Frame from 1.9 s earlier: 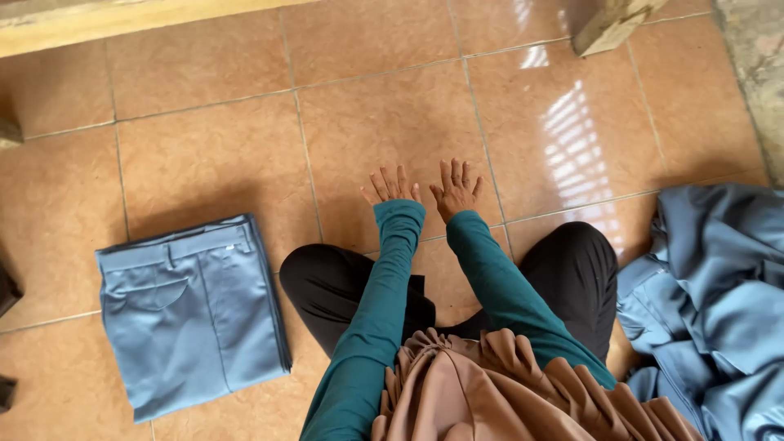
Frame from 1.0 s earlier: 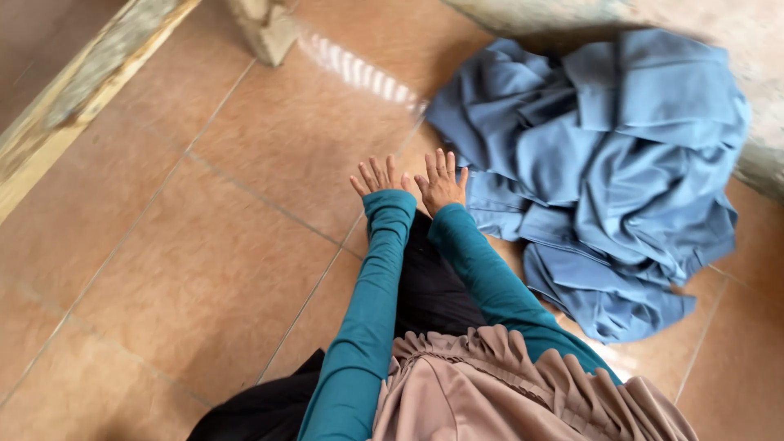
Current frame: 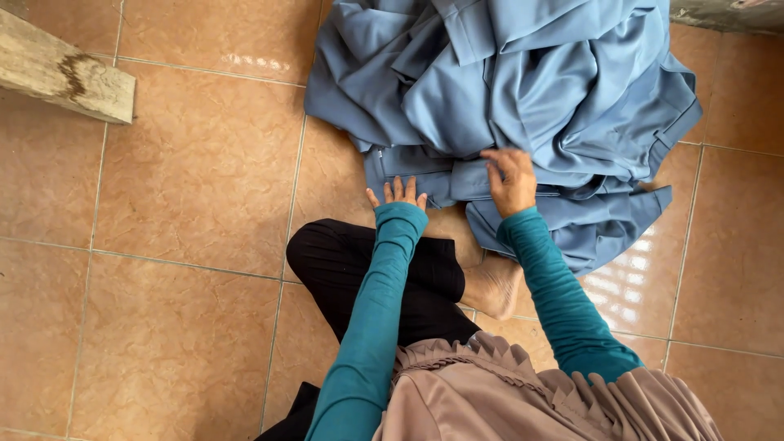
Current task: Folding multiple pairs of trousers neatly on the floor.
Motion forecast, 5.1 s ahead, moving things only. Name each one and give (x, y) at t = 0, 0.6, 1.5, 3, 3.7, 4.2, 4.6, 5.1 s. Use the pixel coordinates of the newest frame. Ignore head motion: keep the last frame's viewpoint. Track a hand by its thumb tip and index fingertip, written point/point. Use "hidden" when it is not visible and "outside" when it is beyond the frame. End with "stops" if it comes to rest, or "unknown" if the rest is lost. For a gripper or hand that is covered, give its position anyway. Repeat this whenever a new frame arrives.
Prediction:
blue-grey trousers: (490, 123) (476, 101) (471, 134) (465, 168) (418, 179) (420, 170) (439, 174) (439, 149)
left hand: (425, 196)/(413, 178) (416, 150)/(401, 145) (376, 149)/(352, 134) (457, 245)/(459, 224) (319, 209)/(296, 192) (366, 193)/(356, 173) (350, 139)/(333, 121) (347, 106)/(339, 97)
right hand: (490, 163)/(483, 152) (459, 132)/(445, 115) (570, 83)/(623, 64) (416, 151)/(421, 99) (303, 200)/(281, 180) (367, 210)/(383, 175) (474, 172)/(476, 141) (482, 103)/(509, 56)

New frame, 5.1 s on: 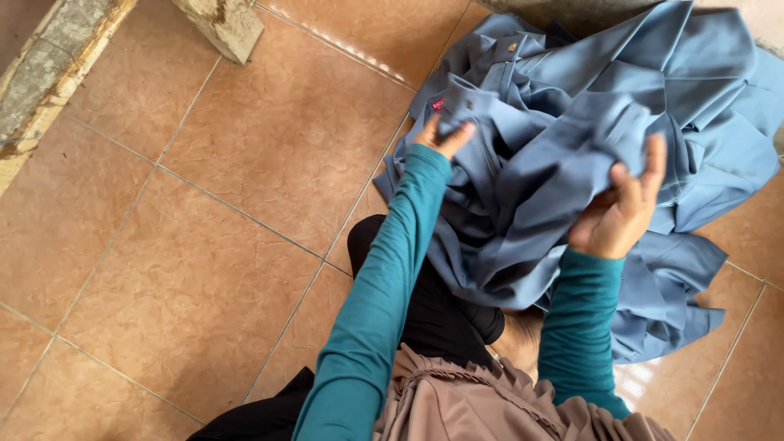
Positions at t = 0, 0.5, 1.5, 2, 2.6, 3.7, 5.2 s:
blue-grey trousers: (533, 196) (461, 190) (272, 246) (246, 294) (216, 291) (213, 319) (235, 281)
left hand: (471, 126)/(461, 115) (393, 150)/(367, 153) (205, 302)/(226, 307) (178, 381)/(205, 370) (215, 324)/(236, 316) outside/(118, 419) (255, 312)/(253, 303)
right hand: (618, 172)/(661, 139) (391, 173)/(388, 129) (294, 250)/(295, 244) (331, 284)/(288, 265) (264, 250)/(233, 229) (291, 198)/(278, 172) (353, 217)/(342, 189)

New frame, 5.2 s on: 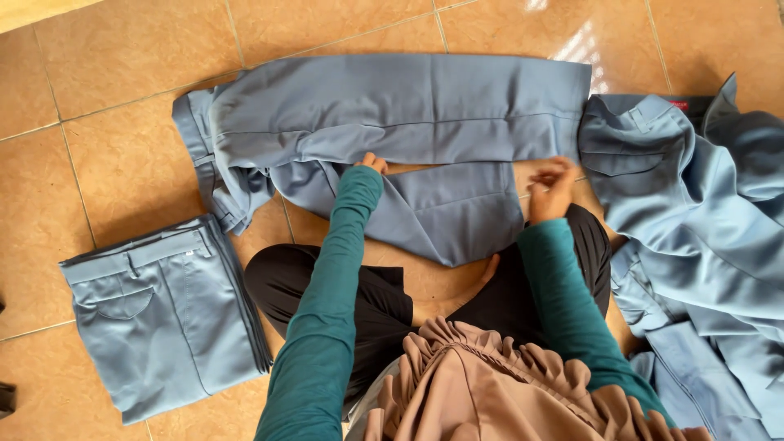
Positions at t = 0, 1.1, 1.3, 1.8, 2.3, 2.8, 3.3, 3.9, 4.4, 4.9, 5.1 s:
blue-grey trousers: (386, 147) (380, 132) (384, 127) (378, 114) (373, 121) (363, 121) (385, 134) (382, 139) (336, 159) (338, 156) (339, 163)
left hand: (375, 184)/(382, 176) (310, 154)/(306, 134) (288, 99)/(287, 89) (279, 113)/(280, 97) (256, 150)/(254, 137) (254, 161)/(249, 150) (258, 151)/(256, 139) (334, 156)/(327, 169) (237, 197)/(220, 219) (319, 148)/(326, 136) (327, 145)/(325, 127)
right hand: (536, 186)/(558, 158) (512, 165)/(508, 149) (509, 164)/(511, 139) (444, 116)/(433, 129) (376, 116)/(375, 152) (433, 36)/(430, 44) (485, 181)/(502, 158) (483, 204)/(491, 201) (491, 190)/(513, 169) (476, 156)/(490, 152) (514, 158)/(526, 148)

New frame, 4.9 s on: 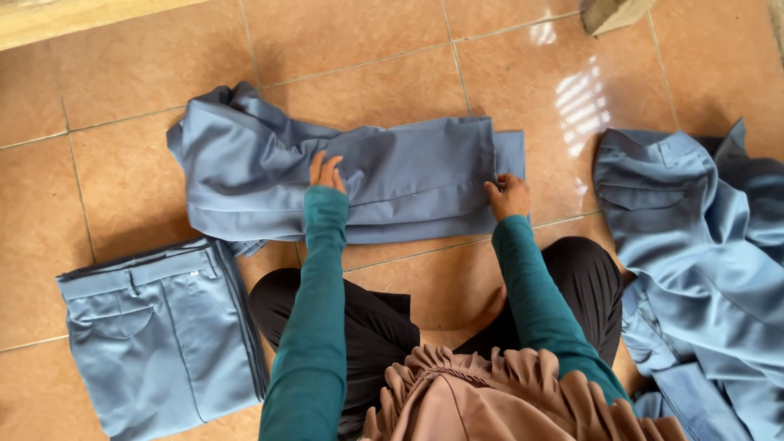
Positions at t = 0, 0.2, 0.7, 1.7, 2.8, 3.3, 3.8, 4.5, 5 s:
blue-grey trousers: (349, 178) (350, 185) (355, 187) (355, 179) (368, 176) (359, 187) (392, 179) (446, 173) (440, 170)
left hand: (332, 171)/(340, 159) (337, 165)/(336, 147) (345, 160)/(342, 159) (344, 130)/(332, 126) (349, 200)/(342, 230) (367, 227)/(366, 246) (390, 211)/(385, 226) (361, 209)/(366, 224) (283, 190)/(294, 205)
right hand: (485, 184)/(498, 180) (525, 190)/(537, 181) (511, 209)/(515, 209) (523, 190)/(539, 177) (562, 155)/(569, 135) (531, 194)/(546, 176) (583, 186)/(602, 181) (675, 209)/(695, 199) (537, 198)/(555, 167)

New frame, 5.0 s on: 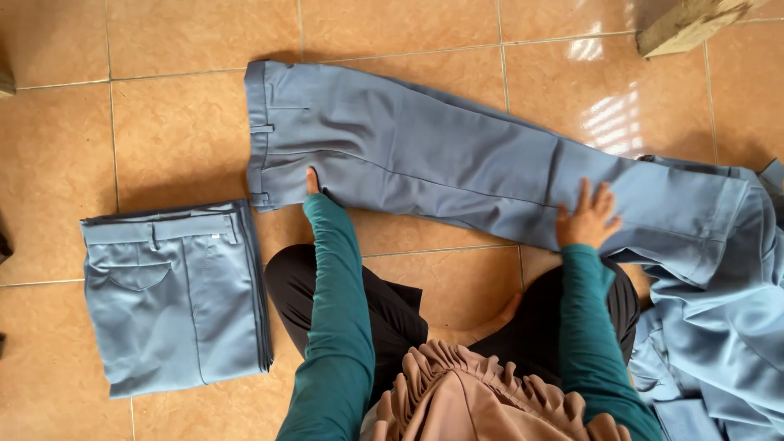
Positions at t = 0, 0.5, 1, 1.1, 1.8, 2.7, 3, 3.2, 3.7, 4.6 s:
blue-grey trousers: (472, 165) (420, 175) (416, 175) (419, 180) (419, 182) (412, 179) (433, 179) (450, 191) (384, 166) (381, 172)
left hand: (314, 163)/(320, 180) (251, 182)/(194, 184) (411, 127)/(414, 114) (408, 127)/(410, 111) (408, 113)/(402, 110) (495, 216)/(497, 190) (509, 268)/(498, 224) (511, 279)/(511, 242) (517, 303)/(507, 285) (387, 205)/(388, 192)
right hand: (562, 207)/(586, 179) (506, 217)/(516, 194) (517, 177)/(518, 160) (528, 160)/(532, 144) (532, 154)/(543, 141) (626, 228)/(640, 234) (706, 214)/(705, 206) (731, 214)/(725, 200) (430, 198)/(447, 170) (511, 239)/(525, 230)

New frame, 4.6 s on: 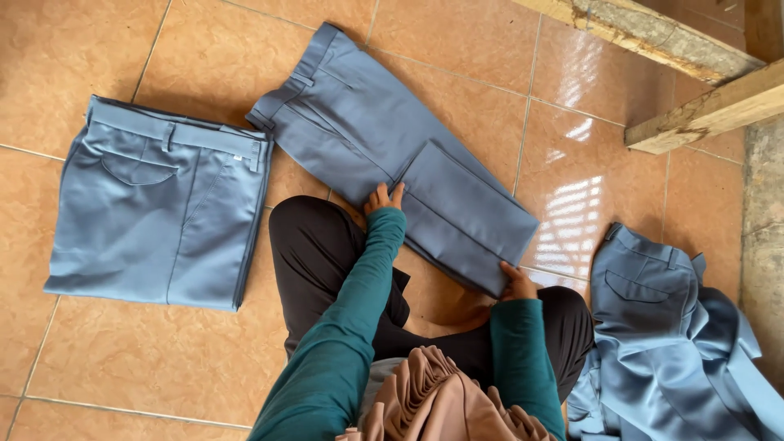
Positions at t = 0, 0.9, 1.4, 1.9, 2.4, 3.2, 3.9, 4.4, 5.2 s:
blue-grey trousers: (398, 165) (434, 187) (455, 199) (455, 201) (455, 201) (455, 201) (449, 202) (452, 217) (456, 203)
left hand: (395, 196)/(402, 183) (453, 265)/(436, 273) (438, 240)/(433, 241) (429, 219)/(423, 195) (422, 214)/(416, 191) (424, 209)/(421, 186) (405, 218)/(377, 190) (412, 213)/(377, 198) (463, 240)/(455, 258)
right hand: (497, 258)/(508, 256) (453, 198)/(468, 181) (461, 251)/(470, 224) (429, 231)/(440, 209) (463, 220)/(484, 204) (456, 213)/(474, 197) (483, 245)/(500, 232) (449, 298)/(484, 251) (453, 265)/(439, 256)

